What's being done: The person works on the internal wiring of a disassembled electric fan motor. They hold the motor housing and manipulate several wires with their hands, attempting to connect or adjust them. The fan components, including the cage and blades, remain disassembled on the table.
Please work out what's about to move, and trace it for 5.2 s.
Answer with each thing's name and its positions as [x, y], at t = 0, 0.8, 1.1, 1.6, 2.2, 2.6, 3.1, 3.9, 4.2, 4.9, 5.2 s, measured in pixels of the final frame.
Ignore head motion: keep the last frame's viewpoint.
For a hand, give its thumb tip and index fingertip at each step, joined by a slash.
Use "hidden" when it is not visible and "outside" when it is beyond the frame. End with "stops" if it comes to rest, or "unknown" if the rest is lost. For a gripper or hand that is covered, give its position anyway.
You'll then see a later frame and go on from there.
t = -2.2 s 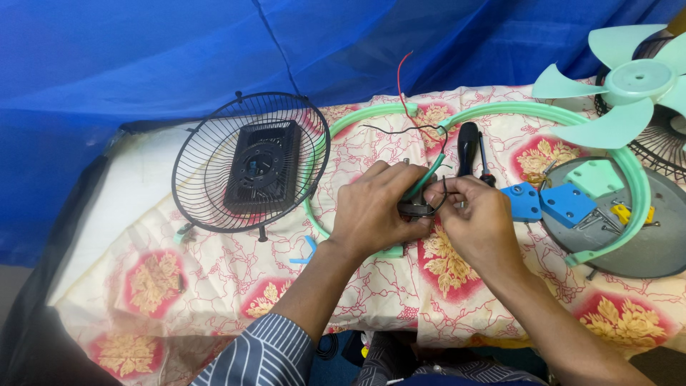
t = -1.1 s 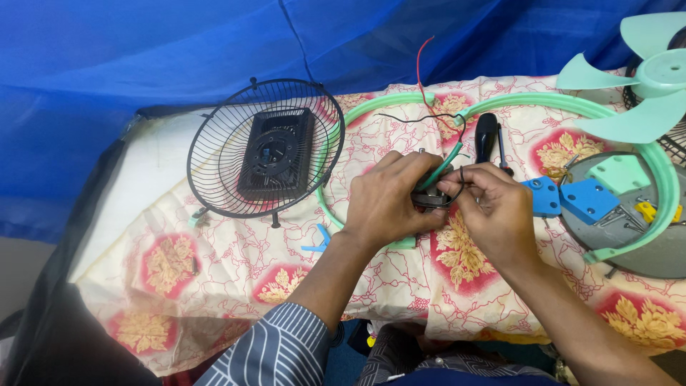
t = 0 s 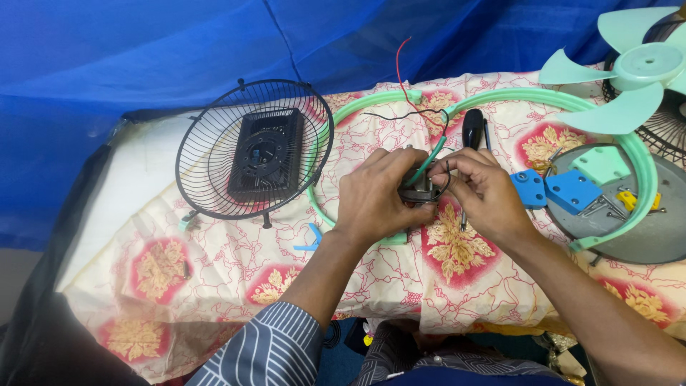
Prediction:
right hand: [438, 180]/[435, 177] [439, 177]/[437, 174] [448, 180]/[442, 176] [428, 186]/[428, 180] [427, 182]/[422, 177] [425, 192]/[428, 179] [428, 187]/[428, 179] [431, 187]/[426, 178] [431, 195]/[430, 183] [441, 185]/[435, 179] [440, 190]/[438, 181]

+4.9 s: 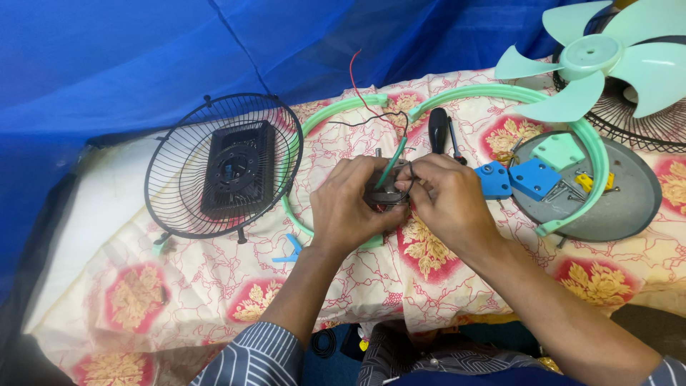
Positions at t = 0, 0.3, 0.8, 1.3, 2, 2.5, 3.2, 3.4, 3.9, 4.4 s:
metal fan motor with wires: [386, 188] [386, 188] [380, 189] [365, 191] [369, 187] [368, 192] stops
left hand: [399, 206]/[390, 167] [402, 208]/[389, 168] [393, 213]/[374, 182] [379, 217]/[356, 188] [380, 215]/[367, 188] [378, 219]/[368, 189] [373, 215]/[360, 178] [371, 214]/[356, 182] [371, 216]/[355, 187] [374, 220]/[356, 187]
right hand: [412, 185]/[406, 179] [412, 190]/[409, 181] [390, 187]/[402, 146] [368, 192]/[397, 154] [379, 190]/[394, 166] [364, 204]/[377, 168] [362, 191]/[367, 170] [365, 196]/[363, 180] [366, 196]/[370, 183] [361, 201]/[372, 166]

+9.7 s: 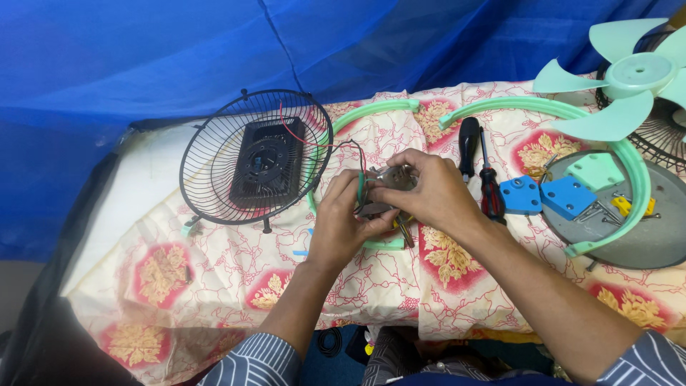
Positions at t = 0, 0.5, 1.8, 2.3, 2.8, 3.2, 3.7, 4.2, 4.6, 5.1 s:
left hand: [392, 216]/[376, 183] [393, 214]/[375, 182] [389, 217]/[375, 184] [387, 218]/[375, 187] [387, 217]/[376, 186] [388, 215]/[377, 187] [389, 214]/[375, 185] [391, 212]/[378, 181] [396, 211]/[359, 168] [390, 210]/[361, 173]
right hand: [374, 197]/[389, 173] [380, 199]/[383, 173] [384, 196]/[386, 173] [387, 196]/[388, 170] [381, 201]/[386, 170] [382, 197]/[385, 170] [390, 196]/[393, 169] [386, 190]/[386, 177] [385, 189]/[385, 184] [375, 197]/[383, 185]

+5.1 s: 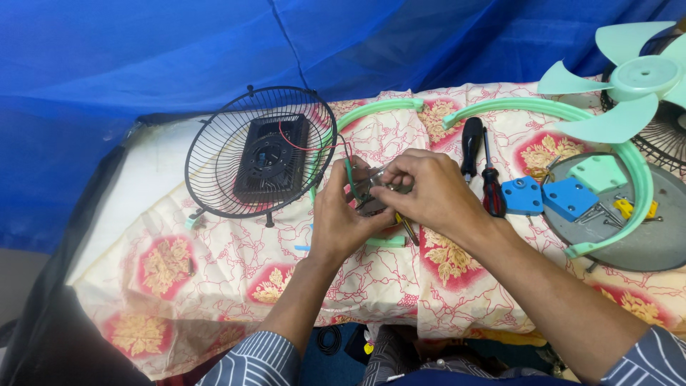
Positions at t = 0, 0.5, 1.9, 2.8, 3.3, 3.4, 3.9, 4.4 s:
right hand: [378, 193]/[386, 181] [387, 184]/[385, 176] [387, 182]/[389, 180] [379, 188]/[381, 183] [380, 191]/[383, 187] [378, 201]/[388, 189] [384, 189]/[388, 185] [382, 189]/[384, 186]

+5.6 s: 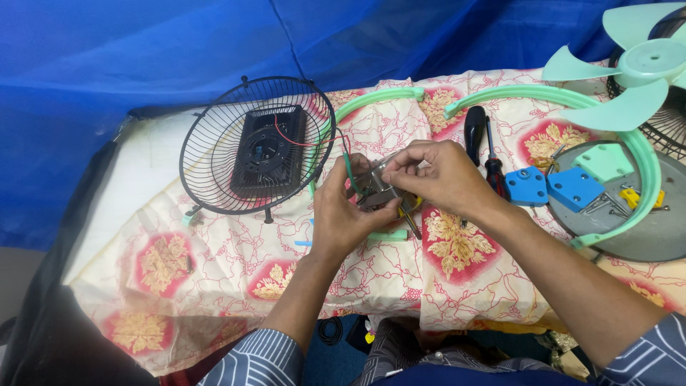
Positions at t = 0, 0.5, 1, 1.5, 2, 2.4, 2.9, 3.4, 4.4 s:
left hand: [396, 204]/[365, 166] [394, 201]/[374, 158] [394, 200]/[372, 156] [392, 201]/[372, 159] [393, 201]/[369, 153] [392, 197]/[368, 154] [392, 200]/[370, 160] [393, 201]/[372, 158] [398, 199]/[374, 154]
right hand: [389, 178]/[387, 177] [384, 180]/[386, 177] [386, 172]/[390, 172] [396, 167]/[391, 156] [392, 169]/[391, 154] [387, 172]/[384, 154] [380, 176]/[377, 145] [385, 175]/[378, 155] [385, 174]/[405, 127]

